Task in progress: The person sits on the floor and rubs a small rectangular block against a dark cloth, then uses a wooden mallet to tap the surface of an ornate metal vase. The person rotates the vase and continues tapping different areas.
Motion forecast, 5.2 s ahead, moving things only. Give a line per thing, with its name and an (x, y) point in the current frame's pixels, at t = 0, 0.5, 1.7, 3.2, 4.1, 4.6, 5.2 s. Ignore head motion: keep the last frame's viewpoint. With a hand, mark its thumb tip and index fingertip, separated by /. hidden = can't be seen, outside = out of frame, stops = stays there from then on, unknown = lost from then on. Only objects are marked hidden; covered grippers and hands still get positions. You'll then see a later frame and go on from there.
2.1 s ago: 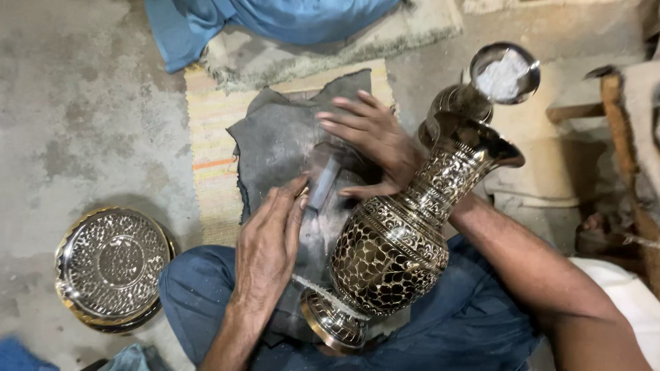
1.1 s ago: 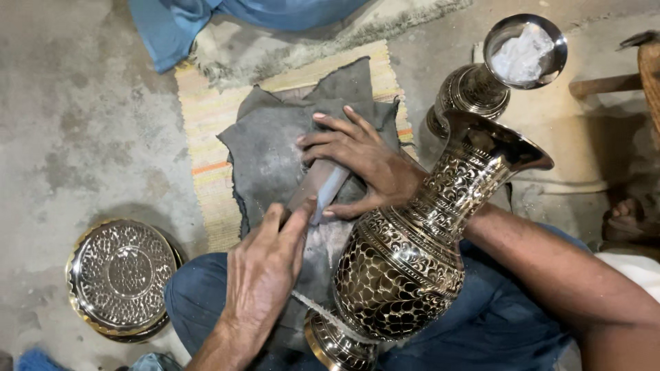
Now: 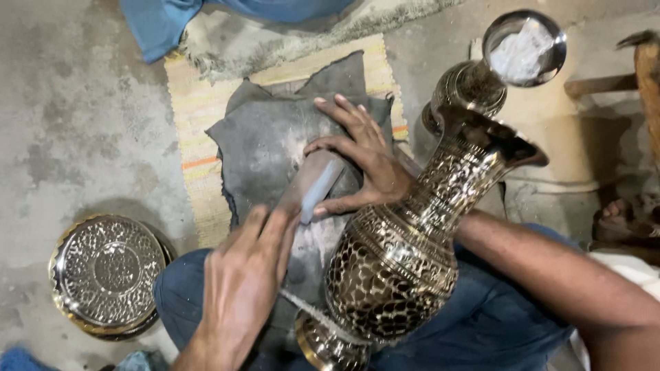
left hand: (290, 225)/(285, 208) (297, 218)/(294, 203) (287, 223)/(286, 208) (306, 198)/(318, 192) (307, 210)/(314, 192) (291, 227)/(297, 202) (286, 232)/(296, 200)
right hand: (323, 221)/(314, 157) (318, 221)/(310, 153) (316, 223)/(308, 156) (334, 190)/(333, 182) (335, 191)/(330, 177) (319, 220)/(303, 153) (317, 220)/(304, 160)

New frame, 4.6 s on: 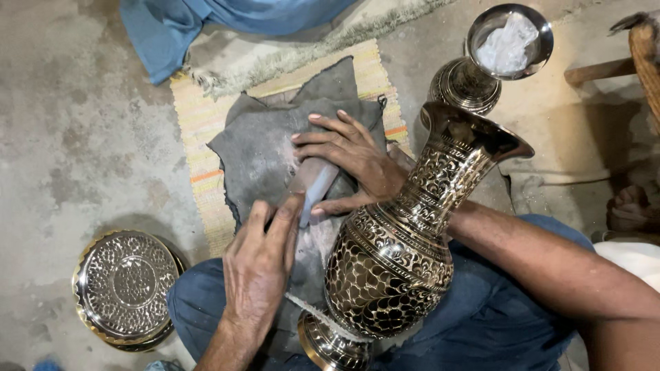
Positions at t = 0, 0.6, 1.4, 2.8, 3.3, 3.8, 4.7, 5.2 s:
rectangular sharpening stone: (310, 188) (306, 190) (317, 184) (314, 202) (315, 197) (314, 200) (315, 190) (310, 197)
left hand: (289, 227)/(293, 202) (284, 232)/(292, 200) (292, 228)/(302, 198) (291, 242)/(295, 208) (293, 236)/(299, 203) (298, 242)/(304, 209) (298, 227)/(303, 201) (304, 231)/(304, 204)
right hand: (316, 220)/(298, 154) (314, 219)/(299, 160) (324, 217)/(305, 162) (333, 211)/(304, 171) (336, 209)/(304, 174) (337, 209)/(306, 172) (335, 205)/(303, 171) (333, 203)/(301, 170)

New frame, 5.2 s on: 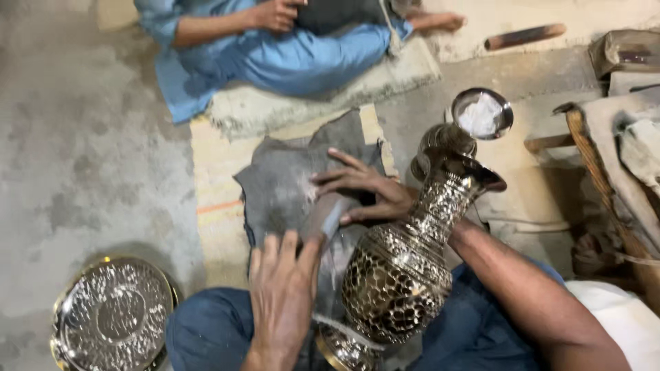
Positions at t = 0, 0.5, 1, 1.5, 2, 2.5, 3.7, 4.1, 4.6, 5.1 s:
rectangular sharpening stone: (326, 217) (330, 208) (323, 219) (325, 218) (324, 219) (322, 220) (328, 206) (327, 202) (322, 213) (317, 219)
left hand: (313, 253)/(315, 228) (308, 247)/(319, 223) (308, 255)/(316, 222) (304, 255)/(308, 229) (310, 250)/(308, 228) (311, 250)/(307, 234) (314, 233)/(320, 209) (313, 233)/(319, 209) (309, 244)/(312, 220) (312, 248)/(313, 225)

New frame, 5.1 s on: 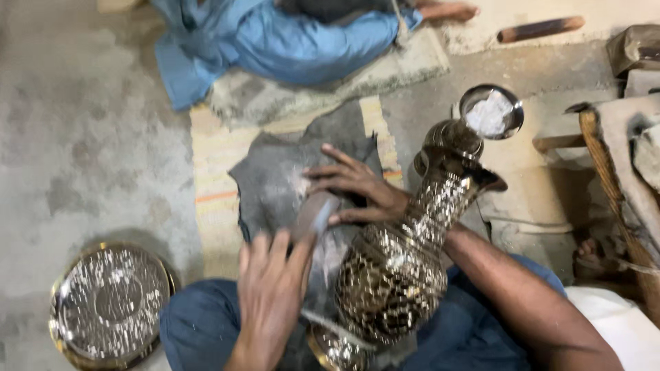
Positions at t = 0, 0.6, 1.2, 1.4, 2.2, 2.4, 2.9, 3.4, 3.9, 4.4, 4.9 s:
small metal engraving tool: hidden hidden hidden hidden hidden hidden hidden hidden (324, 208) (338, 197) (346, 200)
rectangular sharpening stone: (315, 217) (324, 203) (319, 212) (320, 206) (317, 215) (326, 206) (323, 210) (315, 219) hidden hidden hidden
left hand: (309, 247)/(310, 224) (314, 231)/(321, 205) (306, 244)/(311, 219) (307, 241)/(313, 215) (308, 250)/(314, 222) (312, 239)/(318, 213) (312, 241)/(319, 212) (306, 252)/(311, 225) (328, 217)/(323, 198) (341, 207)/(343, 198) (346, 213)/(347, 200)
right hand: (333, 226)/(312, 190) (333, 227)/(310, 190) (333, 227)/(311, 192) (334, 228)/(312, 192) (334, 227)/(312, 190) (337, 228)/(313, 192) (339, 225)/(317, 190) (333, 227)/(310, 191) (348, 190)/(342, 146) (349, 195)/(345, 188) (352, 200)/(347, 191)

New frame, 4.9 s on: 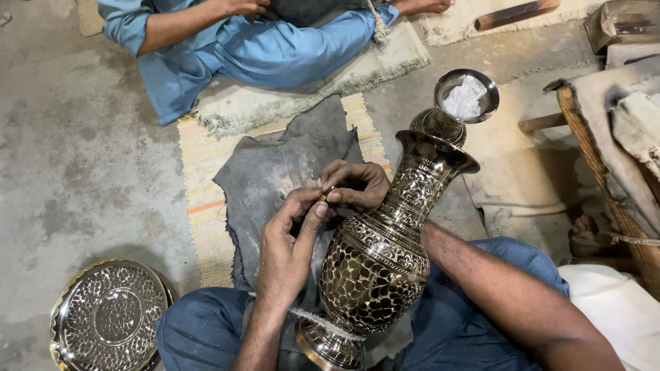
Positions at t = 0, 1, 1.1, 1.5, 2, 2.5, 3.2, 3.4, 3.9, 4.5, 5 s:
small metal engraving tool: (323, 196) (323, 189) (321, 189) (319, 190) (313, 209) hidden hidden hidden hidden hidden hidden
rectangular sharpening stone: hidden hidden hidden hidden (303, 199) (297, 219) (294, 219) (298, 215) (296, 217) (295, 216) (299, 210)
left hand: (323, 209)/(323, 196) (322, 201)/(319, 188) (320, 201)/(316, 188) (319, 199)/(315, 187) (307, 216)/(311, 203) (275, 257)/(284, 226) (277, 268)/(282, 236) (278, 257)/(286, 227) (287, 248)/(283, 228) (297, 236)/(290, 218) (289, 238)/(290, 210)
right hand: (329, 196)/(323, 187) (333, 186)/(324, 182) (333, 185)/(324, 180) (332, 186)/(326, 182) (330, 199)/(324, 193) (309, 239)/(294, 185) (312, 239)/(295, 193) stops

